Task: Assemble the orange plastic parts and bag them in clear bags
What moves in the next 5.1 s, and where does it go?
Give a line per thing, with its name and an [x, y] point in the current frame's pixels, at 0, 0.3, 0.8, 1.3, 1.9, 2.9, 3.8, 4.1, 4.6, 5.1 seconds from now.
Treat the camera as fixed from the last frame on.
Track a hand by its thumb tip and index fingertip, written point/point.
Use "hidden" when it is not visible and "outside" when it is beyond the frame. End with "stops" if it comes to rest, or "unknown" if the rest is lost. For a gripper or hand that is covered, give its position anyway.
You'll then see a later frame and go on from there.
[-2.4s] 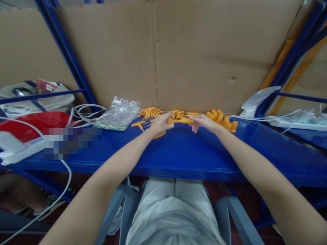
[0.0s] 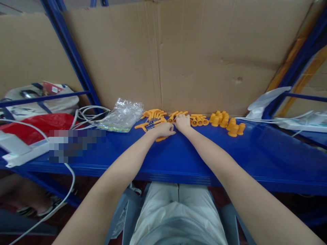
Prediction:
orange T-handle corkscrew: [161, 139] [161, 139] [161, 139] [161, 139] [161, 139] [161, 139] [172, 129] [171, 132] [172, 131] [180, 132]
orange plastic sleeve: hidden hidden hidden hidden hidden [214, 118] [209, 125] [206, 127] [205, 127] [203, 128]
left hand: [174, 133]/[170, 134] [173, 133]/[170, 133] [174, 133]/[170, 133] [174, 132]/[170, 133] [174, 132]/[170, 133] [175, 128]/[171, 131] [169, 129]/[173, 128] [174, 129]/[173, 126] [169, 131]/[176, 128] [174, 133]/[176, 133]
right hand: [174, 121]/[175, 118] [176, 121]/[178, 115] [189, 122]/[188, 112] [198, 127]/[200, 118] [199, 124]/[202, 114] [211, 125]/[210, 122] [206, 124]/[204, 120] [208, 123]/[202, 119] [206, 127]/[203, 120] [201, 128]/[199, 122]

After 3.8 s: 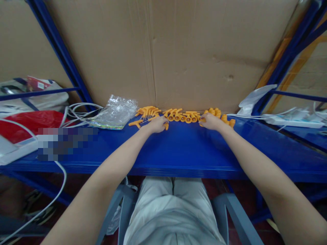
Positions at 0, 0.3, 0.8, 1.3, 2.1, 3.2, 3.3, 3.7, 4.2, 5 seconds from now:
orange T-handle corkscrew: [166, 126] [165, 129] [166, 128] [173, 128] [173, 128] [172, 126] [172, 126] [172, 126] [173, 125] [173, 122]
orange plastic sleeve: [202, 122] [199, 124] [199, 124] [196, 125] [194, 124] [191, 123] [191, 123] [192, 122] [187, 124] [186, 121]
left hand: [163, 126]/[167, 125] [168, 126]/[167, 123] [163, 128]/[170, 125] [168, 130]/[170, 129] [168, 129]/[169, 129] [167, 129]/[169, 127] [166, 129]/[169, 127] [166, 129]/[168, 127] [168, 127]/[170, 125] [170, 126]/[171, 120]
right hand: [199, 120]/[198, 117] [201, 120]/[195, 116] [199, 123]/[196, 117] [194, 125]/[193, 119] [189, 127]/[188, 122] [190, 126]/[187, 122] [190, 126]/[187, 122] [192, 126]/[189, 121] [188, 127]/[184, 122] [188, 123]/[187, 120]

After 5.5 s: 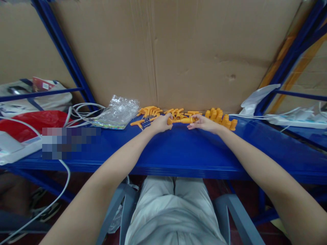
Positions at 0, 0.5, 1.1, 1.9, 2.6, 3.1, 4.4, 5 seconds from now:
orange T-handle corkscrew: [174, 121] [174, 122] [174, 122] [174, 121] [174, 121] [174, 118] [175, 119] [185, 118]
orange plastic sleeve: [187, 120] [186, 120] [187, 121] [185, 121] [186, 120] [186, 120] [188, 121] [195, 116]
left hand: [171, 126]/[171, 119] [171, 125]/[171, 119] [171, 125]/[172, 119] [171, 125]/[171, 119] [172, 123]/[173, 121] [173, 119]/[173, 117] [177, 120]/[175, 116] [161, 119]/[162, 113]
right hand: [188, 123]/[187, 119] [188, 120]/[186, 120] [188, 120]/[188, 120] [186, 121]/[186, 123] [186, 125]/[186, 118] [186, 124]/[186, 122] [188, 114]/[189, 125] [196, 110]/[198, 114]

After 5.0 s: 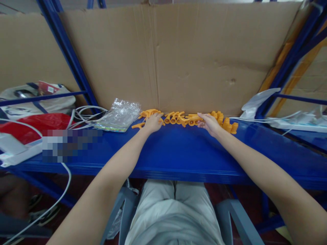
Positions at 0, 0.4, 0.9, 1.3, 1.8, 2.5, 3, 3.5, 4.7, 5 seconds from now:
orange T-handle corkscrew: [186, 121] [185, 122] [180, 114] [165, 109] [164, 116] [165, 118] [168, 115] stops
orange plastic sleeve: [196, 119] [195, 120] [190, 114] [172, 106] [170, 113] [167, 121] stops
orange T-handle corkscrew: hidden hidden [163, 126] [163, 126] [163, 126] [162, 126] [162, 126] [162, 127] [164, 125] [172, 129]
orange plastic sleeve: hidden hidden hidden [227, 131] [227, 131] [227, 131] [227, 131] [227, 131] [198, 126] [198, 126]
right hand: [197, 113]/[199, 117] [195, 114]/[197, 118] [189, 110]/[193, 112] [167, 107]/[171, 105] [163, 117]/[164, 114] [167, 117]/[167, 116] [204, 113]/[203, 111] unknown

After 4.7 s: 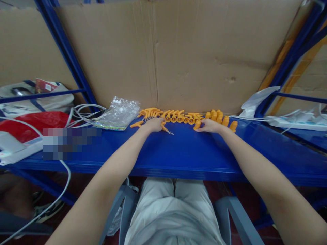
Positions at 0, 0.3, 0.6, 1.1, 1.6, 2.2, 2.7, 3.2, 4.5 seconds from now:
orange T-handle corkscrew: [163, 124] [171, 127] [172, 127] [171, 123] stops
orange T-handle corkscrew: [166, 129] [171, 130] [173, 129] stops
orange plastic sleeve: [197, 125] [197, 125] [196, 124] [193, 124] [186, 124] stops
left hand: [162, 127]/[165, 122] [166, 129]/[170, 127] [170, 128]/[170, 128] [169, 125]/[169, 124] [172, 124]/[171, 123] stops
right hand: [197, 130]/[196, 129] [196, 130]/[196, 129] [194, 129]/[196, 128] [192, 128]/[189, 124] [186, 126]/[183, 123] [187, 122]/[186, 119] [187, 121]/[188, 118] [187, 116]/[190, 124] [185, 114]/[191, 125]

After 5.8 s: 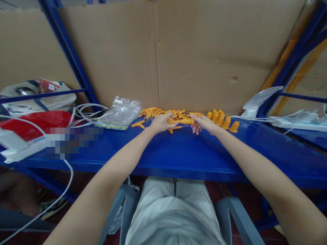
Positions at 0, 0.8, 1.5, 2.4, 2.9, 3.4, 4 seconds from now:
orange T-handle corkscrew: [175, 121] [202, 108] [206, 116] stops
orange plastic sleeve: [188, 121] [210, 109] [210, 120] stops
left hand: [175, 123]/[172, 119] [173, 123]/[175, 113] [173, 124]/[176, 119] [174, 125]/[175, 124] stops
right hand: [189, 112]/[191, 126] [206, 112]/[207, 105] [210, 121]/[207, 116] [209, 122]/[208, 112] [212, 121]/[207, 112] unknown

